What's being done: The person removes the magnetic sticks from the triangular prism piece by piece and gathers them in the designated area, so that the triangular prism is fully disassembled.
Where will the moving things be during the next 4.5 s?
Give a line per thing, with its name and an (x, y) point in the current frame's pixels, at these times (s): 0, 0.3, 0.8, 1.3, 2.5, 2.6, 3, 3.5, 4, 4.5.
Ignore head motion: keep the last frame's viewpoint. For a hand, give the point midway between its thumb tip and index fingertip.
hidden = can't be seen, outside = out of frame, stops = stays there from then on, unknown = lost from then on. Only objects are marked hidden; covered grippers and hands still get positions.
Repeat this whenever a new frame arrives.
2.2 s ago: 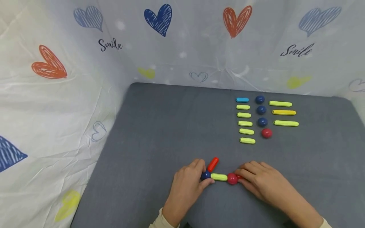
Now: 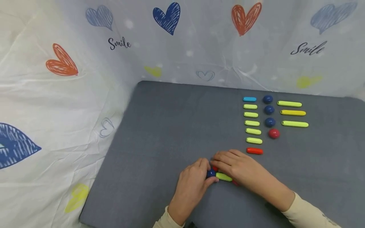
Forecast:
short red magnetic stick: (216, 168) (215, 169) (223, 163) (248, 162) (253, 162) (254, 162) (257, 163) stops
red magnetic ball: (236, 182) (236, 182) (236, 182) (236, 182) (236, 182) (236, 182) (238, 182) (237, 182) (239, 182) (265, 159)
right hand: (217, 167) (218, 169) (223, 164) (245, 164) (248, 164) (245, 168) (233, 184) (232, 185) (234, 184) (259, 161)

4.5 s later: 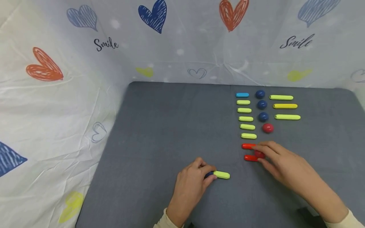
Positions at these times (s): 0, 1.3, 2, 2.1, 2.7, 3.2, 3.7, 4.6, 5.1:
red magnetic ball: (259, 154) (268, 142) stops
short lime-green magnetic stick: (222, 175) (221, 176) (221, 175) (221, 175) (220, 176) (222, 177) (247, 172) (252, 171) (257, 171)
dark blue magnetic ball: (209, 174) (208, 174) (209, 173) (209, 173) (209, 174) (213, 175) (218, 178) (218, 177) (214, 176)
left hand: (216, 176) (215, 177) (215, 177) (214, 177) (214, 177) (218, 179) (223, 181) (223, 181) (211, 166)
right hand: (254, 156) (261, 143) (226, 169) (224, 172) (218, 179) (223, 180) (245, 176) (245, 171) (222, 177)

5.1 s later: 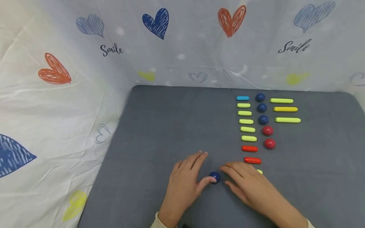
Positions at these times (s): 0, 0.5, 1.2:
dark blue magnetic ball: (214, 177) (214, 177) (246, 180)
left hand: (210, 167) (198, 167) (202, 166)
right hand: (222, 178) (212, 189) (240, 181)

